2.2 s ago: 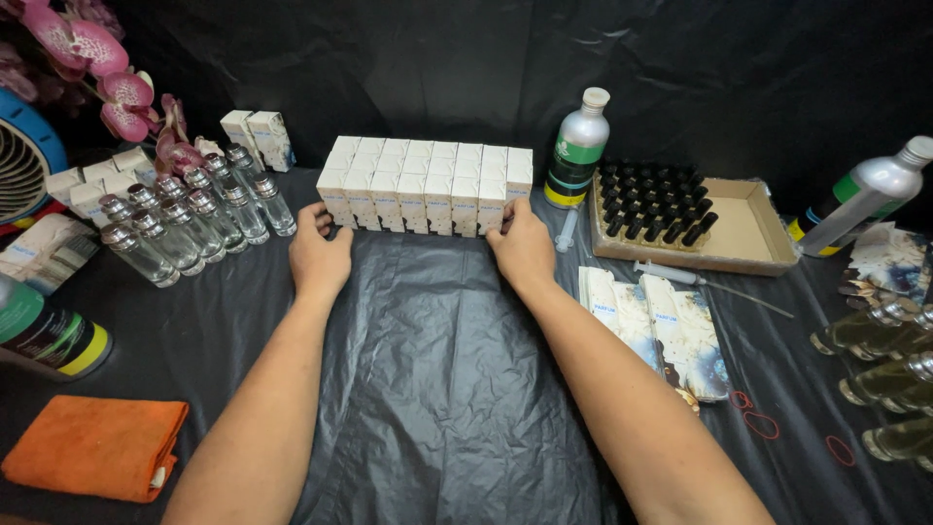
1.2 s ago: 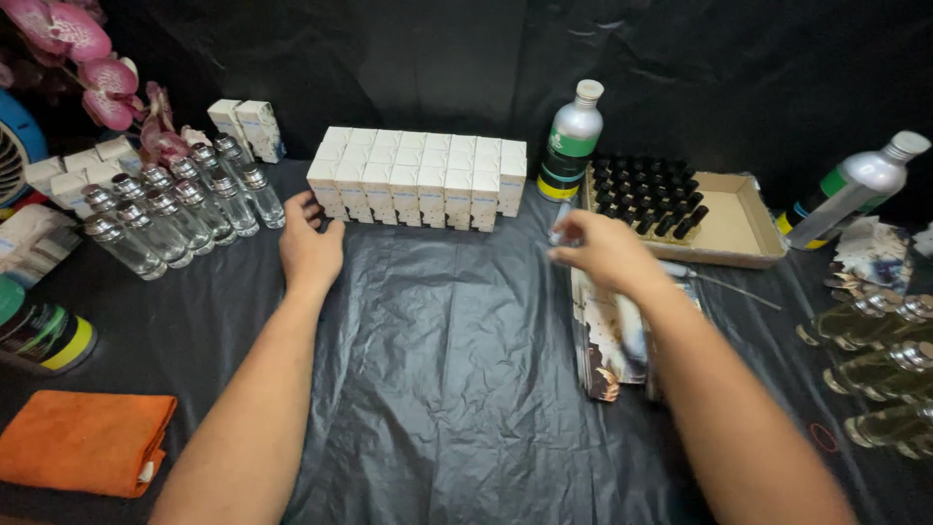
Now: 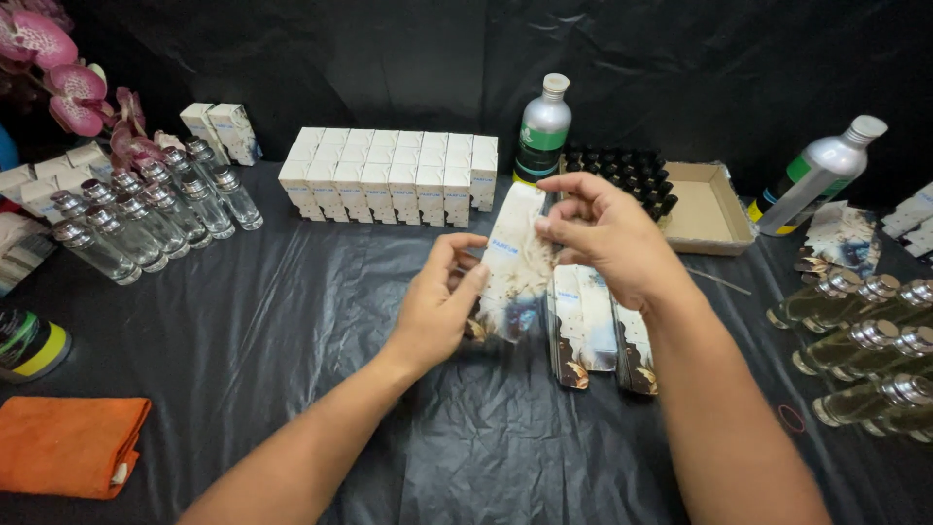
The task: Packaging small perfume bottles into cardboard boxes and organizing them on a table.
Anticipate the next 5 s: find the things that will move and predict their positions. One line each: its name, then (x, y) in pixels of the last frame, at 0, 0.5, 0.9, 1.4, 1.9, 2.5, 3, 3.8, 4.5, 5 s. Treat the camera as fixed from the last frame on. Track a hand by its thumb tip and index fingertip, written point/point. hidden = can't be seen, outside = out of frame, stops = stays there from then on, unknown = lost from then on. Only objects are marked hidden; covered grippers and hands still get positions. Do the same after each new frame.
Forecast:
printed perfume carton: (515, 264) (495, 277) (491, 269) (492, 252) (501, 256) (508, 270) (488, 253) (491, 255) (512, 265) (502, 239)
left hand: (476, 269)/(479, 244) (511, 316)/(490, 252) (499, 297)/(482, 274) (488, 282)/(487, 290) (494, 295)/(494, 295) (505, 307)/(503, 306) (485, 289)/(484, 289) (485, 290)/(486, 290) (499, 306)/(496, 306) (451, 268)/(449, 248)
right hand: (540, 231)/(539, 186) (498, 235)/(524, 200) (475, 264)/(506, 209) (474, 275)/(481, 250) (492, 269)/(486, 252) (512, 244)/(509, 232) (482, 286)/(477, 273) (480, 288)/(475, 276) (518, 243)/(512, 233) (535, 221)/(562, 192)

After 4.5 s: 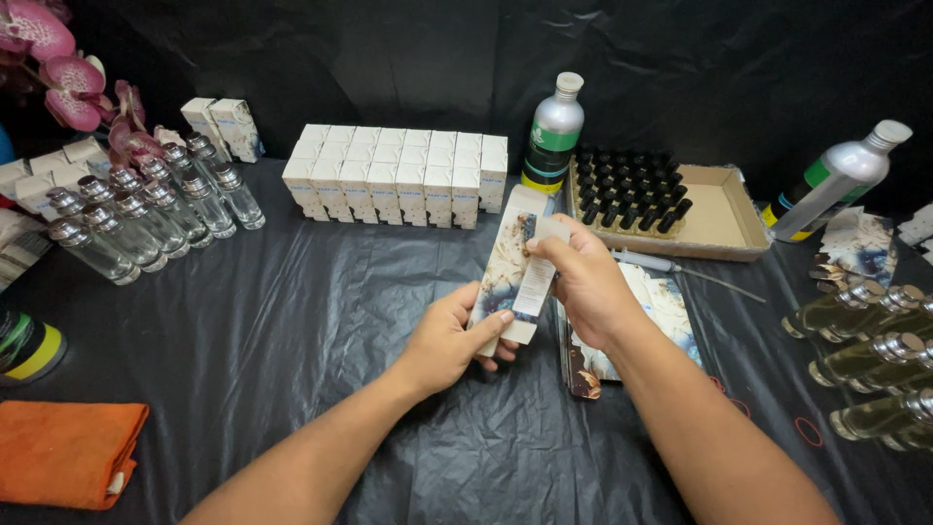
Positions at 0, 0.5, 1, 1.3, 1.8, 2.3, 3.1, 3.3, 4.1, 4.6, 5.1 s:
printed perfume carton: (520, 268) (511, 242) (485, 296) (487, 292) (496, 292) (491, 303) (506, 324) stops
left hand: (511, 313)/(507, 313) (461, 273)/(459, 252) (455, 269)/(465, 259) (441, 257)/(459, 246) (484, 294)/(474, 234) (483, 297)/(480, 243) (506, 324)/(503, 275) (511, 331)/(509, 284) stops
right hand: (530, 247)/(525, 238) (549, 225)/(576, 196) (492, 319)/(470, 259) (495, 324)/(479, 256) (505, 298)/(505, 215) (496, 303)/(491, 242) (526, 241)/(521, 209) (515, 245)/(512, 241) (505, 253)/(507, 241) (513, 251)/(509, 239) (514, 251)/(508, 239)

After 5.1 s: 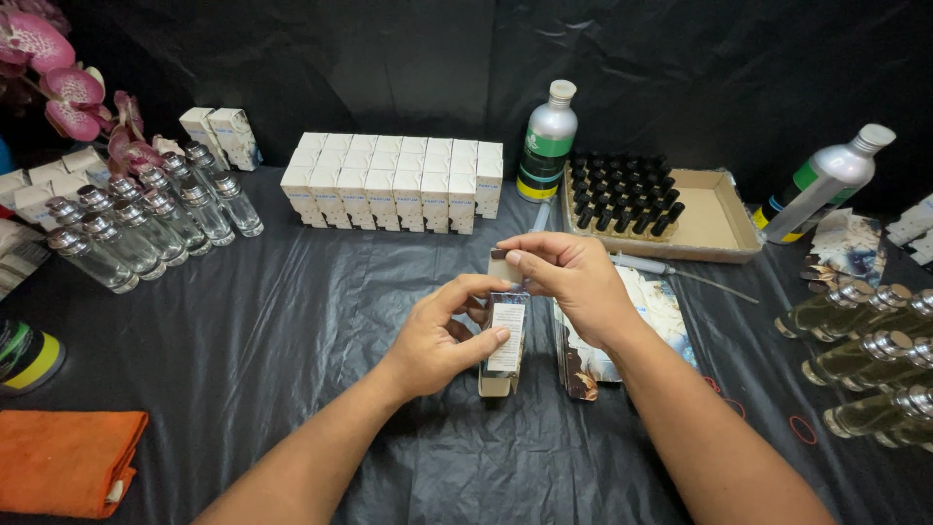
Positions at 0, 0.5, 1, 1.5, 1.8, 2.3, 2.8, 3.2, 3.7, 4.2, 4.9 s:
printed perfume carton: (503, 334) (502, 334) (499, 322) (495, 326) (495, 324) (490, 310) (482, 291) (491, 282) (512, 277) (500, 284) (498, 297)
left hand: (504, 335)/(503, 287) (503, 333)/(500, 286) (498, 323)/(476, 270) (495, 322)/(473, 265) (494, 319)/(474, 264) (484, 301)/(475, 247) (477, 289)/(469, 246) (462, 276)/(451, 254) (507, 338)/(487, 269) (489, 308)/(472, 245) (494, 317)/(484, 246)
right hand: (507, 255)/(501, 243) (511, 255)/(500, 241) (514, 255)/(496, 251) (505, 275)/(492, 264) (507, 274)/(495, 265) (498, 283)/(487, 241) (485, 331)/(489, 260) (503, 304)/(509, 232) (508, 275)/(544, 178) (509, 277)/(544, 217) (496, 294)/(499, 262)

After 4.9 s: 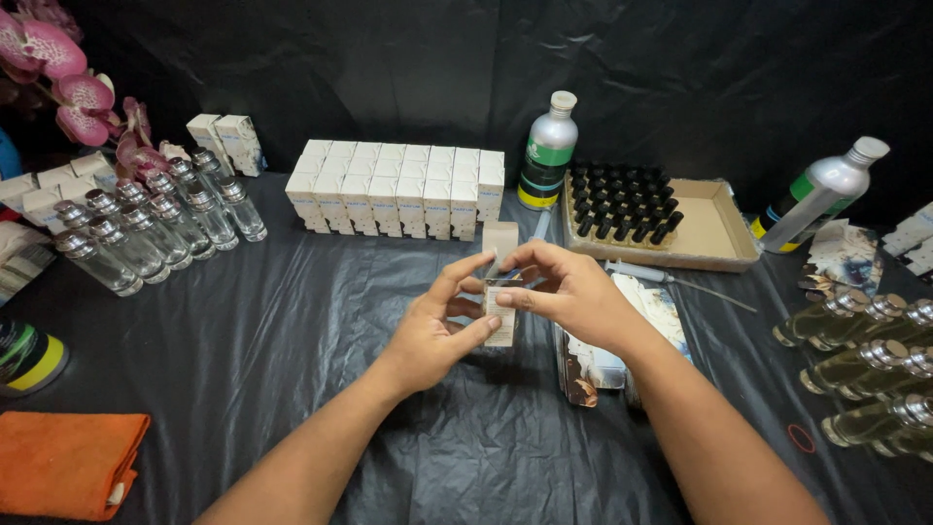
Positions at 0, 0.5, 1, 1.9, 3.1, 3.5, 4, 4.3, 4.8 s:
printed perfume carton: (500, 302) (501, 310) (512, 326) (510, 324) (501, 317) (498, 310) stops
left hand: (496, 322)/(487, 252) (499, 328)/(496, 274) (510, 344)/(513, 291) (507, 341)/(510, 289) (495, 340)/(511, 279) (492, 334)/(486, 258) (491, 332)/(475, 244) stops
right hand: (499, 300)/(501, 268) (514, 267)/(525, 208) (503, 262)/(508, 245) (516, 258)/(512, 246) (499, 310)/(498, 232) (518, 283)/(508, 224) (524, 267)/(522, 214) (655, 203)/(653, 190) (671, 226)/(678, 213)

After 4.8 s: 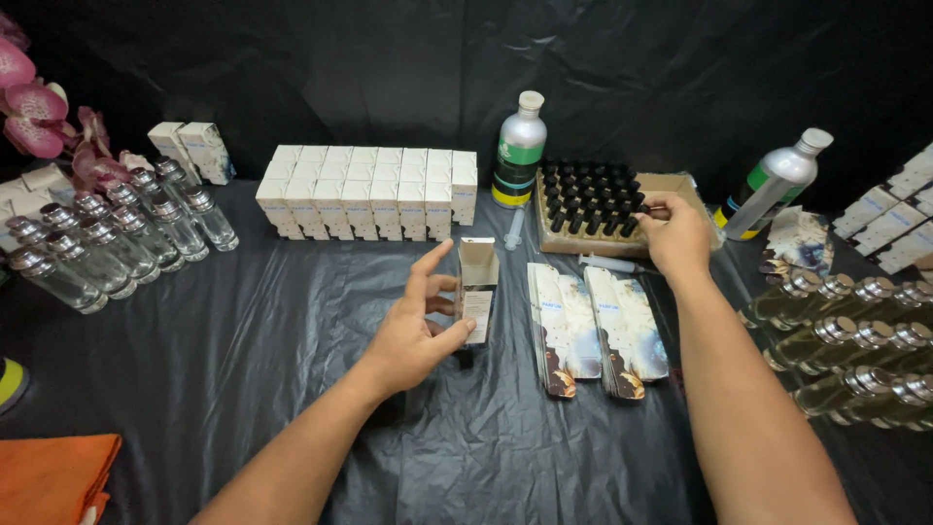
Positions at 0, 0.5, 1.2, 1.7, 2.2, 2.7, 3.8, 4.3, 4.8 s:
printed perfume carton: (475, 302) (475, 302) (474, 303) (472, 297) (468, 293) (467, 298) (470, 302) (469, 303) (475, 283)
small black-capped perfume bottle: (650, 216) (665, 185) (487, 249) (473, 270) hidden hidden hidden hidden hidden
left hand: (467, 325)/(448, 243) (465, 323)/(447, 244) (470, 326)/(459, 258) (470, 317)/(454, 252) (463, 312)/(445, 240) (465, 317)/(462, 264) (465, 314)/(441, 261) (465, 317)/(444, 258) (455, 305)/(478, 282)
right hand: (638, 218)/(644, 205) (670, 177)/(680, 164) (499, 241)/(501, 217) (470, 267)/(475, 245) (471, 278)/(468, 262) (473, 284)/(485, 249) (483, 260)/(478, 260) (488, 279)/(470, 272) (497, 269)/(489, 253)

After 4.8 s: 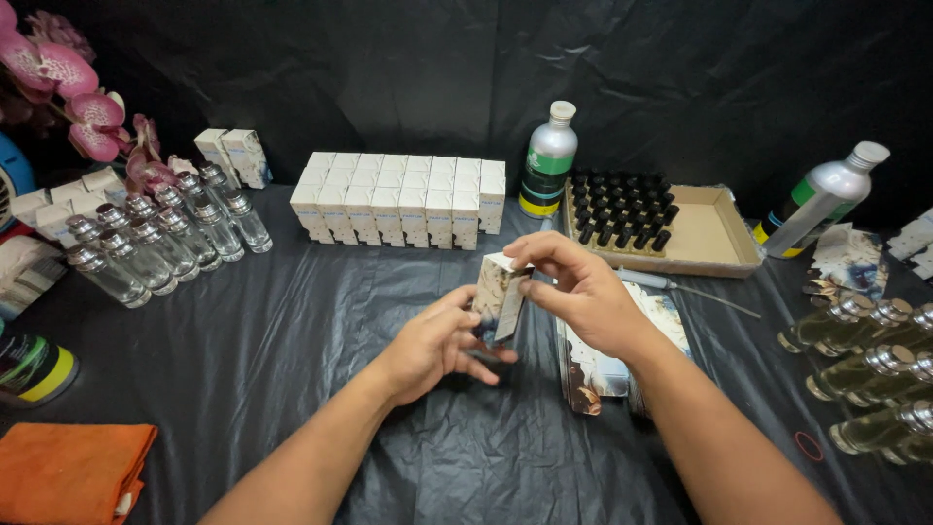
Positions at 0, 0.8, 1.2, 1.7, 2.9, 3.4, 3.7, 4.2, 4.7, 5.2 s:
printed perfume carton: (500, 296) (509, 269) (506, 243) (497, 232) (490, 223) stops
left hand: (479, 317)/(502, 295) (482, 307)/(477, 286) (387, 253)/(382, 236) (311, 239)/(295, 222) (325, 242)/(292, 219) (327, 242)/(294, 219) (327, 242)/(294, 218) (281, 191)/(273, 185) (260, 152)/(300, 162) (263, 155)/(317, 161)
right hand: (523, 283)/(515, 267) (504, 283)/(522, 222) (492, 250)/(510, 222) (489, 242)/(514, 214) (489, 247)/(507, 219) (489, 246)/(505, 220) (489, 246)/(505, 219) (522, 194)/(521, 185) (526, 157)/(513, 166) (520, 157)/(501, 165)

